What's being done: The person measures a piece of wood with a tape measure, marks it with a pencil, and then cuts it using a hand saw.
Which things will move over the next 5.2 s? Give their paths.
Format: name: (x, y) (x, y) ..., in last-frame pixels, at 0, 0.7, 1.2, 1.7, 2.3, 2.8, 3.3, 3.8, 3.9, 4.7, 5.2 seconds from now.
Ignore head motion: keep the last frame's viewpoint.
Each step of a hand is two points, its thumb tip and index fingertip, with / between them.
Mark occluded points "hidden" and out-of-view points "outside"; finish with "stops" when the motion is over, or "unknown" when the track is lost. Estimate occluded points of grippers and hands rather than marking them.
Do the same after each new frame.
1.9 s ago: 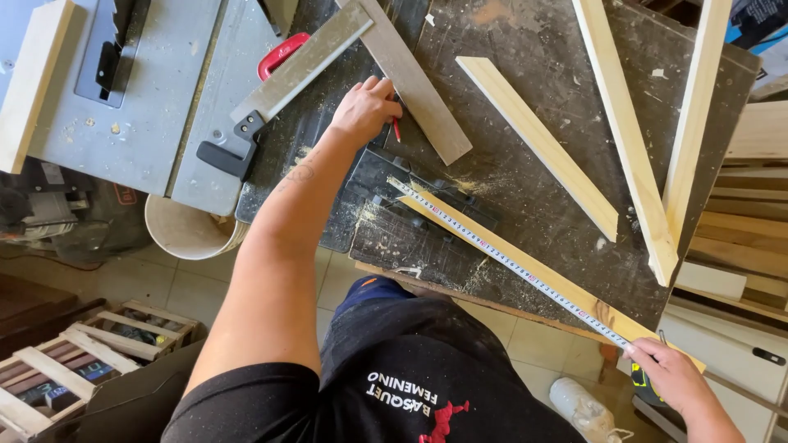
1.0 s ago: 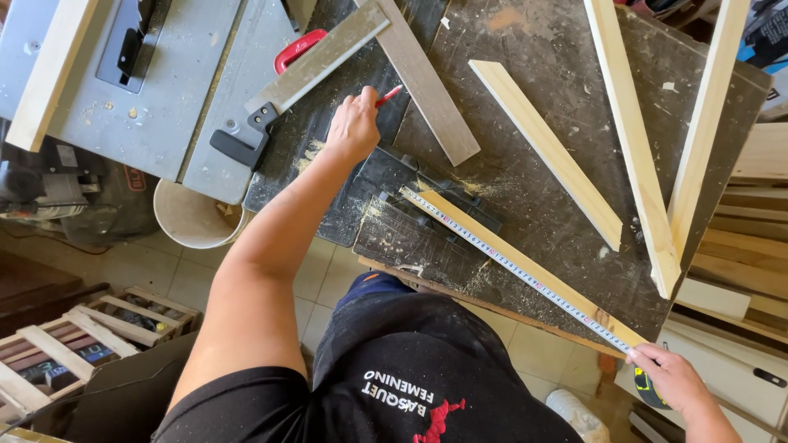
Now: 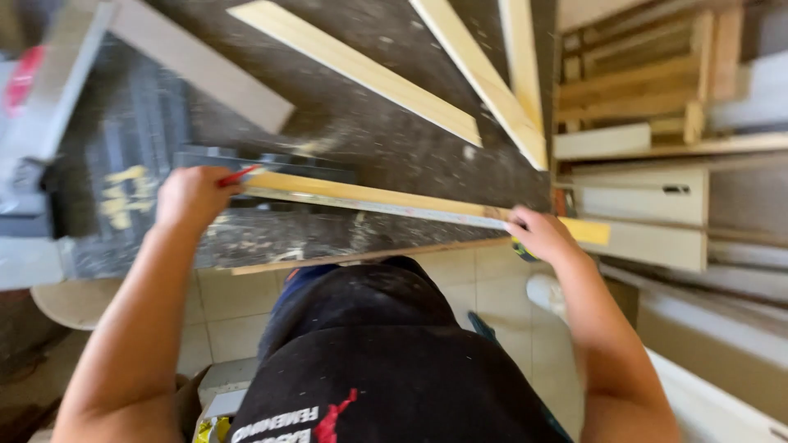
red pencil: (236, 176) (238, 176) (237, 174) (425, 220) (426, 220) (430, 218) (479, 251) (493, 230) (490, 231) (485, 238) (489, 241)
yellow and black tape measure: (524, 247) (530, 251) (533, 253) (533, 253) (545, 254) stops
left hand: (236, 190)/(232, 185) (239, 184)/(238, 189) (238, 182)/(238, 187) (422, 221)/(425, 215) (413, 212)/(418, 221) (430, 223)/(427, 217) (474, 240)/(493, 217) (511, 230)/(510, 225) (510, 231)/(511, 226) (495, 238)/(497, 235) (499, 233)/(503, 235)
right hand: (505, 227)/(509, 226) (514, 224)/(521, 220) (514, 227)/(525, 239) (512, 230)/(518, 233) (526, 231)/(531, 235) (527, 231)/(532, 236) (532, 234)/(538, 238) stops

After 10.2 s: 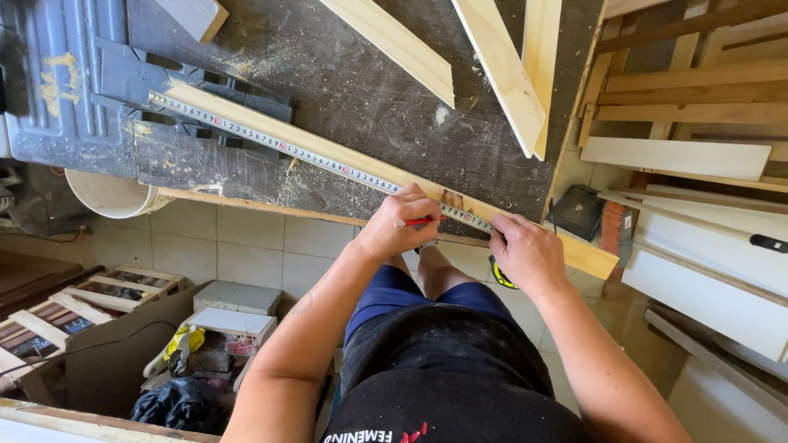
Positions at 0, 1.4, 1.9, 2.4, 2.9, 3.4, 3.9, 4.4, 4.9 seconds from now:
red pencil: (420, 221) (349, 288) (201, 210) (39, 126) (28, 128) (224, 173) (327, 188) (86, 35) (65, 165)
yellow and black tape measure: (504, 271) (430, 279) (206, 208) (65, 99) (66, 105) (247, 213) (187, 170) (92, 100) (40, 186)
pine strip with a dark knot: (394, 174) (394, 174) (394, 174) (390, 182) (389, 176) (415, 180) (454, 207) (432, 164) (392, 206)
left hand: (437, 218)/(436, 221) (371, 286)/(380, 284) (229, 222)/(218, 191) (62, 107)/(47, 96) (63, 121)/(38, 103) (252, 175)/(261, 175) (335, 175)/(318, 181) (27, 2)/(69, 21) outside/(31, 154)
right hand: (490, 233)/(494, 231) (401, 248)/(412, 264) (188, 188)/(184, 182) (422, 233)/(445, 213) (495, 244)/(509, 213) (523, 244)/(525, 225) (564, 268)/(556, 305) (597, 254)/(591, 223) (512, 282)/(512, 260)

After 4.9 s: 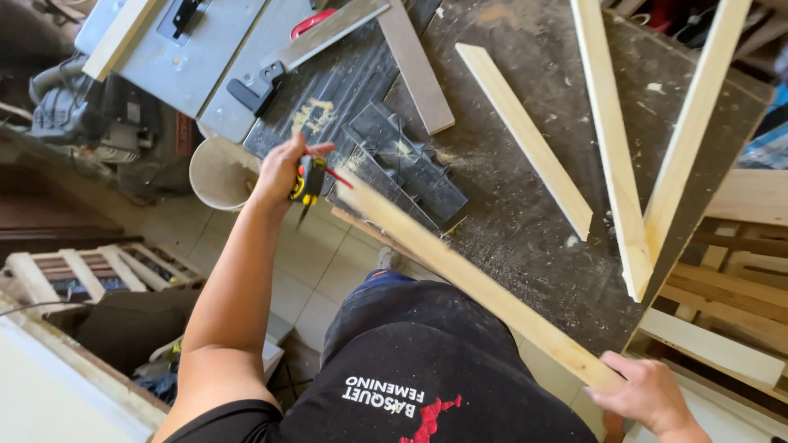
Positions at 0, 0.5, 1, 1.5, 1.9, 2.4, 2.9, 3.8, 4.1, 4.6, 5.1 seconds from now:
red pencil: (332, 174) (316, 207) (429, 227) (414, 229) (374, 215) (318, 148) (319, 144) (316, 155) (321, 153) (335, 159) (336, 157)
yellow and black tape measure: (309, 180) (295, 217) (426, 261) (424, 276) (414, 264) (508, 305) (512, 302) stops
pine strip with a dark knot: (486, 289) (469, 270) (483, 264) stops
left hand: (301, 131)/(319, 159) (278, 179)/(295, 197) (425, 223)/(437, 227) (421, 265)/(421, 252) (371, 247)/(369, 234) (339, 179)/(333, 177) (332, 182)/(330, 167) (342, 188)/(330, 169) (346, 187)/(333, 168) (347, 186)/(338, 175) (338, 187)/(336, 173)
right hand: (591, 390)/(594, 372) (561, 338)/(573, 329) (460, 283)/(473, 261) (399, 300)/(418, 266) (396, 285)/(413, 259) (488, 283)/(502, 288) (498, 274)/(501, 286) (503, 273)/(500, 279) (504, 272)/(501, 275) (501, 274)/(504, 286) (500, 272)/(500, 282)

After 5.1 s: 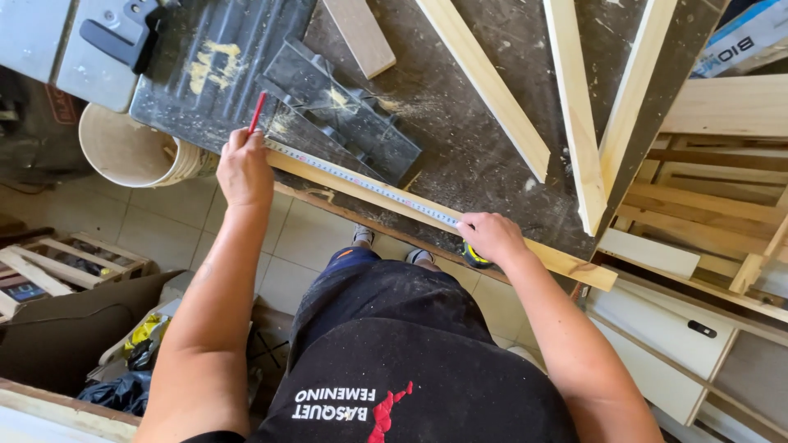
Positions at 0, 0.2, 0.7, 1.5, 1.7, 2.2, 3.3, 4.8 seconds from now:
red pencil: (256, 116) (257, 119) (259, 120) (461, 209) (516, 225) (498, 220) (494, 220) (477, 247)
yellow and black tape measure: (477, 253) (495, 257) (594, 293) (590, 292) (590, 293) (590, 293) (591, 292) (556, 290)
left hand: (266, 152)/(260, 136) (266, 151)/(261, 137) (261, 151)/(255, 135) (454, 203)/(437, 203) (499, 229)/(508, 227) (491, 227)/(495, 227) (489, 227)/(493, 226) (477, 241)/(483, 239)
right hand: (458, 227)/(459, 235) (478, 231)/(478, 241) (566, 262)/(570, 280) (564, 267)/(567, 280) (564, 266)/(566, 279) (565, 265)/(562, 274) (564, 265)/(563, 276) (522, 264)/(525, 275)

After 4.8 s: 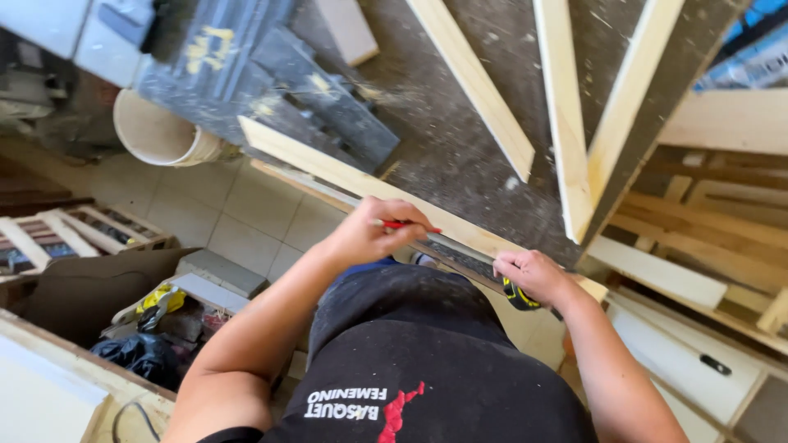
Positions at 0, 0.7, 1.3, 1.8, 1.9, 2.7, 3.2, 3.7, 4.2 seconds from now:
red pencil: (406, 225) (342, 200) outside outside outside outside stops
yellow and black tape measure: (521, 293) (348, 227) outside outside outside outside stops
pine strip with a dark knot: (421, 209) (421, 209) (421, 209) (426, 214) (427, 215) (438, 225) (413, 26) (395, 71) (388, 163)
black plastic miter box: (324, 101) (324, 101) (324, 101) (324, 101) (324, 101) (324, 101) (330, 89) (355, 106) (381, 153)
left hand: (429, 227)/(436, 227) (384, 240)/(381, 208) outside outside outside outside (280, 102)/(300, 68) (321, 114)/(328, 107) (325, 163)/(333, 145)
right hand: (496, 265)/(499, 277) (388, 210)/(387, 192) (420, 227)/(449, 223) unknown

